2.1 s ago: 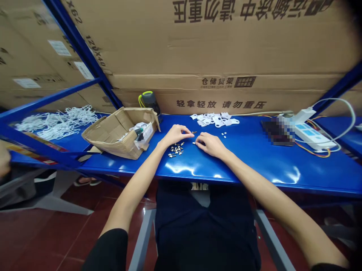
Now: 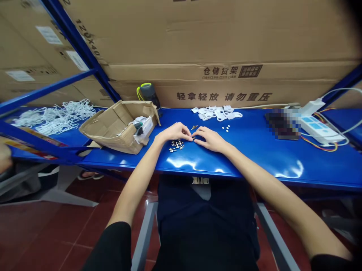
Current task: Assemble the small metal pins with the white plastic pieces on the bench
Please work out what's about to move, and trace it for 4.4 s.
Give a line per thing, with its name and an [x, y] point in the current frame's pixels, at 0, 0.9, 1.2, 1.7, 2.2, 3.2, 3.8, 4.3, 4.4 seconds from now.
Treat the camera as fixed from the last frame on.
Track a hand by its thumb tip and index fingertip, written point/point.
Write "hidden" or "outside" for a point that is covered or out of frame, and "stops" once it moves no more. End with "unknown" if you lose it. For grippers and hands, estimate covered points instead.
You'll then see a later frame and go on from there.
small metal pin: [193, 139] [196, 136] [192, 133] [193, 130] hidden hidden hidden hidden hidden
small metal pin: hidden hidden hidden hidden [187, 144] [199, 135] [197, 136] [193, 131] [192, 130]
left hand: [193, 140]/[191, 139] [195, 137]/[196, 136] [189, 133]/[189, 133] [192, 130]/[191, 130] [192, 125]/[191, 126] [197, 137]/[195, 137] [197, 136]/[196, 136] [191, 131]/[191, 132] [191, 131]/[190, 131]
right hand: [195, 140]/[191, 138] [197, 137]/[197, 137] [211, 130]/[211, 131] [202, 134]/[200, 133] [191, 146]/[188, 145] [202, 134]/[201, 135] [198, 136]/[198, 136] [217, 129]/[215, 129] [220, 127]/[219, 124]

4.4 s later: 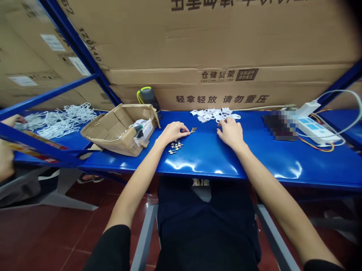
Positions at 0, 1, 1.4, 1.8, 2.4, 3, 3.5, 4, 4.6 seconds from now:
small metal pin: hidden [195, 141] [196, 139] [196, 137] [191, 131] hidden hidden hidden hidden
left hand: [190, 133]/[190, 133] [195, 136]/[194, 136] [196, 138]/[195, 139] [195, 137]/[193, 138] [191, 130]/[189, 132] [195, 140]/[195, 138] [196, 139]/[195, 139] [192, 136]/[189, 135] [191, 128]/[188, 131]
right hand: [219, 128]/[218, 126] [198, 141]/[196, 142] [198, 139]/[199, 140] [201, 137]/[200, 137] [191, 149]/[185, 144] [198, 141]/[199, 147] [198, 139]/[197, 140] [220, 129]/[219, 126] [188, 156]/[180, 152]

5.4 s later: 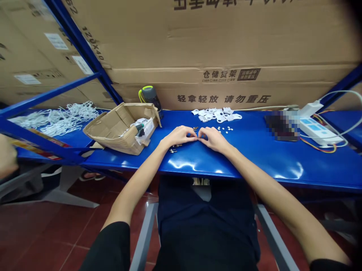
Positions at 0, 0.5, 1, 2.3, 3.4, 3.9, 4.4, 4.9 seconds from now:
small metal pin: [198, 139] [185, 132] [185, 126] hidden hidden hidden hidden hidden
small metal pin: hidden hidden hidden [196, 141] [183, 128] [185, 127] hidden hidden
left hand: [198, 139]/[197, 139] [183, 133]/[183, 133] [183, 126]/[182, 125] [195, 141]/[195, 141] [182, 129]/[182, 129] [184, 126]/[183, 125] [194, 136]/[193, 135] [197, 136]/[197, 136]
right hand: [199, 139]/[199, 139] [220, 130]/[217, 131] [190, 148]/[184, 144] [197, 142]/[197, 141] [206, 133]/[203, 130] [185, 156]/[175, 147] [199, 139]/[197, 141] [199, 137]/[196, 137]

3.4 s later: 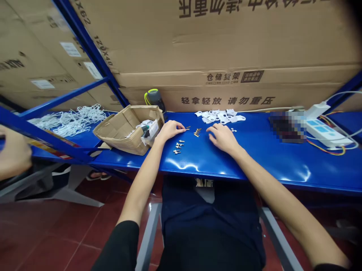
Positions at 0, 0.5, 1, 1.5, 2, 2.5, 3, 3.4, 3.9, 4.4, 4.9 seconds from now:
small metal pin: hidden hidden [201, 141] [200, 137] [189, 130] hidden hidden hidden hidden hidden hidden
small metal pin: hidden hidden hidden hidden [182, 141] [182, 142] [198, 140] [199, 140] [199, 141] [196, 141] [186, 132]
left hand: [186, 130]/[185, 130] [188, 128]/[187, 127] [198, 137]/[197, 136] [201, 137]/[200, 137] [187, 130]/[186, 130] [181, 141]/[181, 140] [198, 141]/[197, 140] [199, 141]/[199, 140] [198, 142]/[197, 141] [196, 143]/[195, 142] [186, 134]/[185, 134]
right hand: [210, 134]/[207, 132] [189, 157]/[179, 148] [203, 140]/[200, 142] [202, 138]/[200, 138] [214, 131]/[214, 133] [209, 133]/[207, 135] [198, 143]/[197, 141] [199, 141]/[199, 140] [200, 141]/[201, 143] [199, 142]/[199, 142] [204, 138]/[203, 139]

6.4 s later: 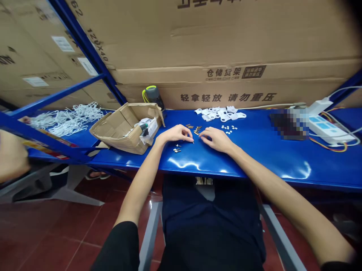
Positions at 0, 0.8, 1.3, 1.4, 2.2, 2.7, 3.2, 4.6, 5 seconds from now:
small metal pin: [193, 142] [201, 138] [187, 130] [188, 129] hidden hidden hidden hidden hidden
small metal pin: hidden hidden [178, 146] [178, 146] [186, 143] [200, 137] [199, 138] hidden hidden
small metal pin: hidden hidden hidden hidden hidden hidden hidden [187, 148] [207, 140]
small white plastic cap: hidden [202, 138] [220, 138] hidden hidden hidden hidden hidden hidden
left hand: [195, 141]/[193, 141] [201, 139]/[200, 138] [185, 130]/[185, 131] [188, 129]/[186, 129] [185, 144]/[184, 143] [201, 137]/[200, 137] [200, 138]/[200, 138] [190, 151]/[185, 149] [207, 140]/[205, 140]
right hand: [202, 138]/[199, 138] [202, 138]/[202, 139] [222, 128]/[218, 123] [217, 129]/[214, 123] [207, 134]/[203, 134] [202, 138]/[201, 138] [201, 138]/[200, 139] [204, 139]/[199, 141] [209, 138]/[207, 138]

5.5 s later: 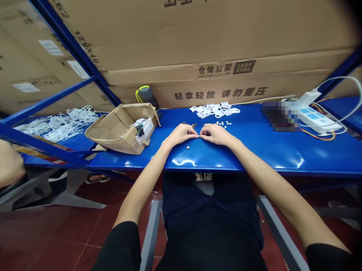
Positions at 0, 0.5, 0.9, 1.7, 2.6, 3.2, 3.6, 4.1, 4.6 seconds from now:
small metal pin: [200, 136] [188, 137] [184, 127] hidden hidden hidden hidden hidden hidden
small metal pin: [188, 145] [188, 145] [188, 145] [188, 145] [191, 137] [191, 138] [183, 130] hidden hidden
small white plastic cap: [188, 147] [188, 147] [188, 147] [188, 147] [192, 137] [192, 138] [214, 128] hidden hidden
left hand: [199, 137]/[199, 137] [187, 137]/[187, 137] [183, 128]/[183, 127] [187, 139]/[182, 142] [190, 139]/[189, 139] [190, 139]/[190, 140] [180, 131]/[181, 131] [179, 126]/[178, 131] [205, 141]/[196, 148]
right hand: [202, 136]/[201, 137] [208, 132]/[206, 132] [199, 137]/[194, 137] [192, 145]/[188, 142] [194, 137]/[194, 139] [194, 138]/[194, 139] [214, 129]/[211, 128] [219, 126]/[218, 125] [216, 123]/[213, 124]

